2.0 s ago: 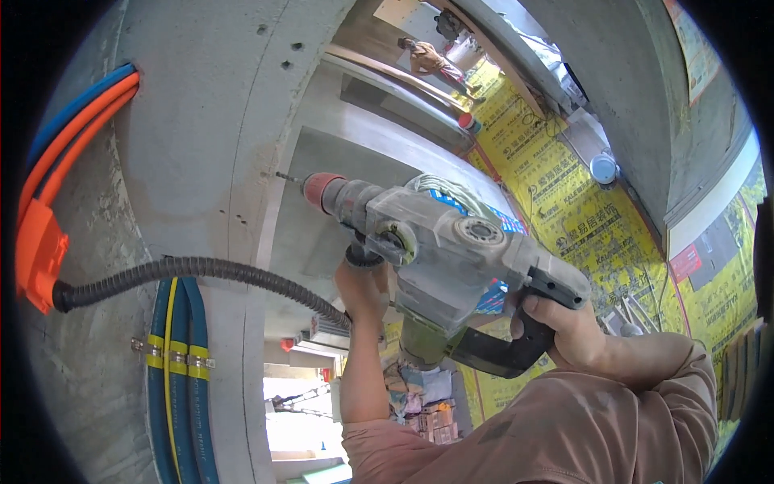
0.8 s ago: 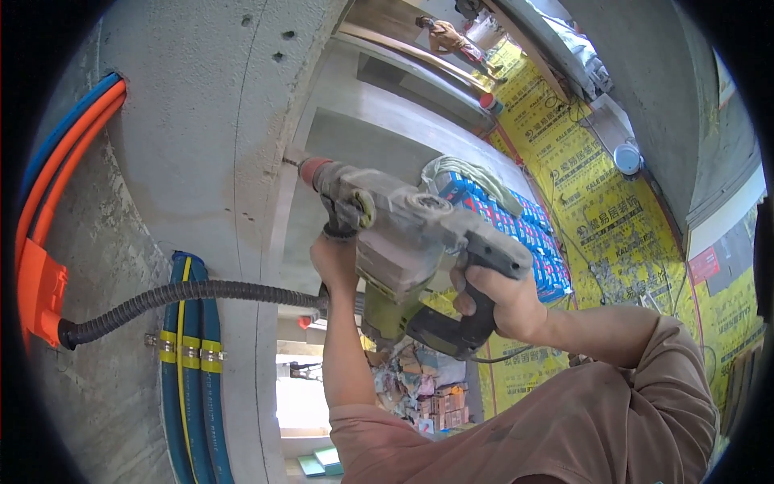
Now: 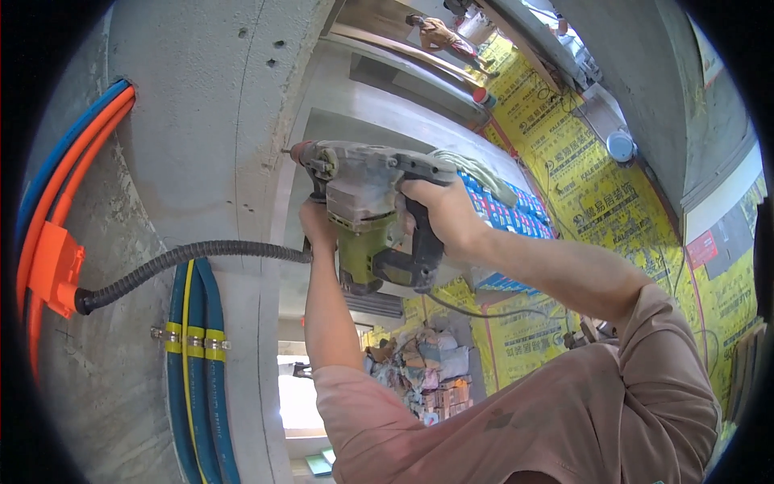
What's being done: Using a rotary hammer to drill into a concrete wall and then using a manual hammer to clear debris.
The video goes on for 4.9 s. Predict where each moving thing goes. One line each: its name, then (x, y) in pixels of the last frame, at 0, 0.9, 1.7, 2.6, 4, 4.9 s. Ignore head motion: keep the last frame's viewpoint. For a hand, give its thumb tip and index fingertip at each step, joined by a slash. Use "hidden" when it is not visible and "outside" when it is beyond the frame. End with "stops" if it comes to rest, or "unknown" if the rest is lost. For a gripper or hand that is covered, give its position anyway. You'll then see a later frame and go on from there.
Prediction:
grey and green rotary hammer: (363, 200) (376, 203) (428, 233) (431, 296) (449, 274) (428, 266)
left hand: (335, 204)/(328, 204) (348, 193)/(341, 193) (377, 231)/(371, 224) (360, 246)/(368, 241) (379, 231)/(387, 221) (377, 251)/(371, 253)
right hand: (405, 187)/(401, 190) (415, 224)/(407, 217) (503, 287)/(491, 276) (495, 418)/(485, 382) (499, 407)/(489, 377) (511, 289)/(500, 273)

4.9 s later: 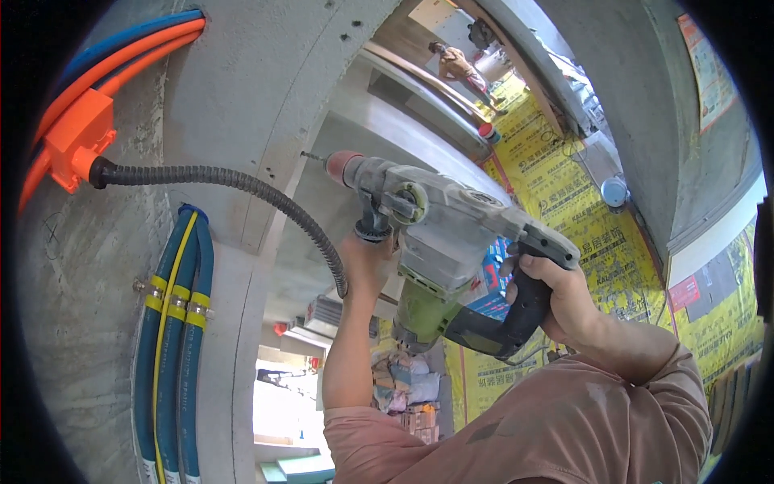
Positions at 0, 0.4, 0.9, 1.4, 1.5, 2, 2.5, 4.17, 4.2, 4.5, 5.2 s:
grey and green rotary hammer: (445, 242) (456, 215) (436, 193) (409, 193) (404, 195) (386, 198) (356, 200) (345, 213) stops
left hand: (392, 230)/(384, 232) (396, 219)/(383, 227) (381, 208)/(367, 214) (362, 209)/(350, 211) (357, 207)/(347, 210) (338, 209)/(330, 212) (315, 209)/(310, 211) (305, 216)/(306, 217) (308, 215)/(309, 216) (310, 212)/(311, 215) (318, 213)/(321, 213)
right hand: (526, 257)/(515, 246) (537, 205)/(531, 207) (506, 165)/(501, 169) (470, 173)/(467, 177) (463, 174)/(460, 178) (439, 172)/(435, 181) (403, 166)/(402, 174) (389, 194)/(384, 199) (391, 193)/(386, 198) (403, 197)/(395, 197) (396, 198)/(389, 196)

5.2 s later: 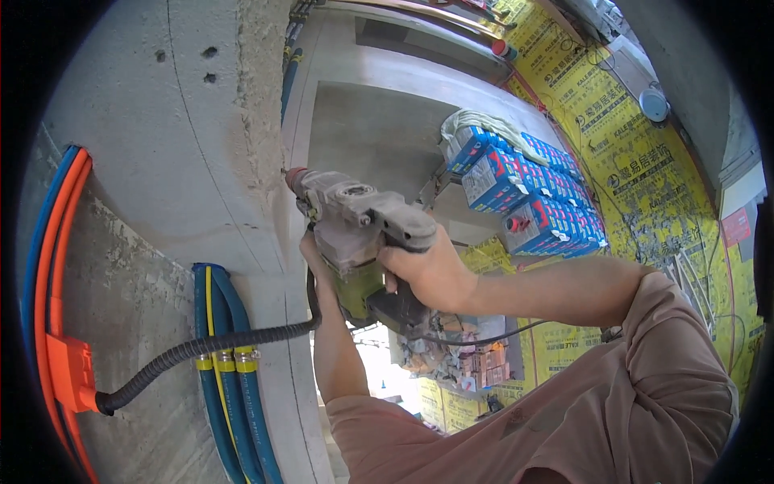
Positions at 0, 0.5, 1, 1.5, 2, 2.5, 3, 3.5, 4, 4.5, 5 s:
grey and green rotary hammer: (353, 237) (360, 229) (364, 223) (357, 227) (452, 247) (479, 218) (447, 211) (415, 226) (387, 219) (376, 214) (365, 220)
left hand: (325, 223)/(329, 221) (332, 220)/(330, 220) (342, 217)/(342, 209) (340, 211)/(337, 201) (399, 252)/(388, 249) (404, 254)/(389, 250) (379, 254)/(366, 250) (358, 253)/(348, 250) (345, 246)/(338, 242) (342, 246)/(335, 244) (336, 245)/(331, 244)
right hand: (385, 249)/(377, 242) (397, 225)/(388, 219) (386, 227)/(383, 223) (387, 251)/(384, 243) (534, 270)/(516, 246) (576, 176)/(564, 188) (522, 176)/(514, 183) (475, 189)/(471, 195) (437, 186)/(437, 188) (417, 182)/(419, 187) (403, 179)/(402, 187)

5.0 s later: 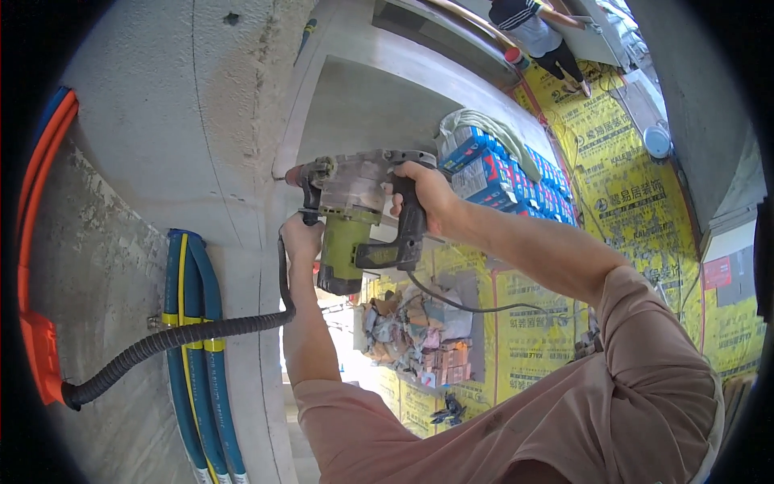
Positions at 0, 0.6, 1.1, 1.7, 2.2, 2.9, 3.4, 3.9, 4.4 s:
grey and green rotary hammer: (354, 203) (351, 209) (342, 182) (339, 179) (502, 251) (601, 336) (532, 362) (426, 382) (361, 353)
left hand: (321, 224)/(316, 222) (313, 218)/(309, 211) (315, 204)/(305, 204) (316, 205)/(307, 205) (462, 374)/(469, 364) (564, 299)/(587, 296) (508, 345)/(508, 349) (396, 439)/(395, 420) (369, 409)/(368, 400)
right hand: (402, 170)/(400, 177) (395, 196)/(394, 203) (375, 151)/(374, 158) (364, 155)/(364, 160) (474, 249)/(474, 248) (575, 320)/(579, 303) (568, 318)/(575, 309) (448, 337)/(456, 325) (353, 288)/(354, 271)

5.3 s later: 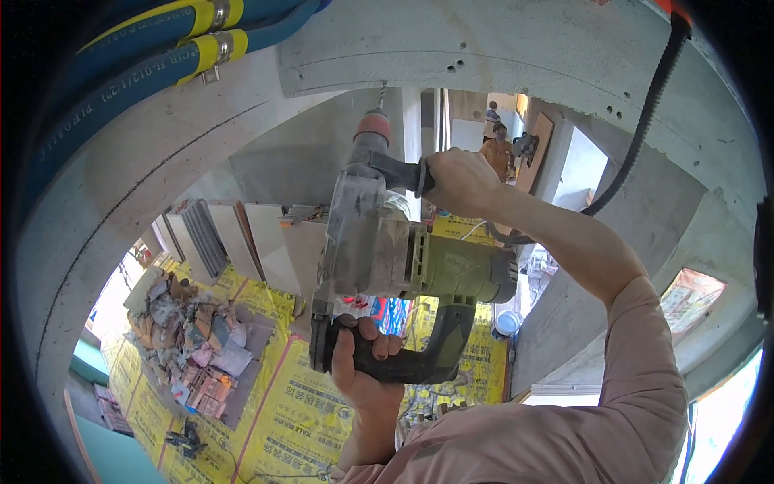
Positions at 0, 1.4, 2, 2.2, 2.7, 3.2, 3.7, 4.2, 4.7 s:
grey and green rotary hammer: (381, 252) (420, 264) (405, 365) (419, 386) (434, 419) (471, 399) (477, 400) (464, 403) (466, 404)
left hand: (343, 336)/(349, 326) (395, 303)/(394, 296) (421, 374)/(413, 371) (430, 397)/(422, 389) (466, 419)/(463, 411) (476, 410)/(473, 402) (479, 409)/(475, 400) (468, 405)/(466, 396) (465, 406)/(466, 396)
right hand: (432, 190)/(443, 182) (459, 241)/(464, 234) (439, 379)/(437, 367) (482, 378)/(480, 370) (538, 429)/(539, 424) (529, 431)/(531, 427) (521, 441)/(523, 437) (505, 424)/(508, 422) (499, 432)/(501, 432)

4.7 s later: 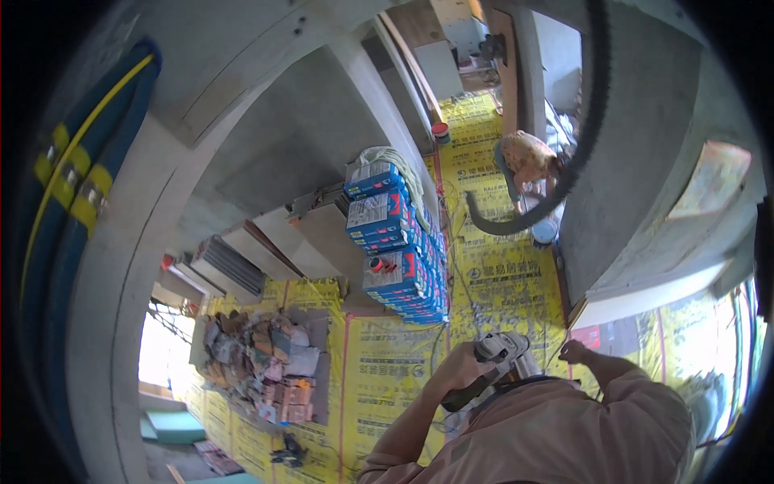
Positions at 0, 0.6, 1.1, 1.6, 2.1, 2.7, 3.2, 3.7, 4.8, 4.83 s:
grey and green rotary hammer: (496, 361) (497, 354) (503, 349) (509, 352) (512, 353) (506, 355) (479, 357) (345, 367) (329, 260) (327, 260)
left hand: (494, 365)/(495, 352) (488, 364)/(486, 355) (494, 363)/(492, 350) (501, 364)/(502, 350) (508, 370)/(508, 351) (510, 367)/(507, 353) (473, 369)/(467, 356) (351, 448)/(332, 430) (326, 349)/(334, 342) (324, 352)/(332, 344)
right hand: (558, 360)/(560, 359) (551, 365)/(554, 362) (549, 366)/(555, 367) (548, 358)/(549, 360) (554, 356)/(555, 360) (549, 356)/(550, 360) (530, 357)/(530, 354) (363, 334)/(358, 326) (370, 153)/(380, 138) (368, 153)/(379, 137)

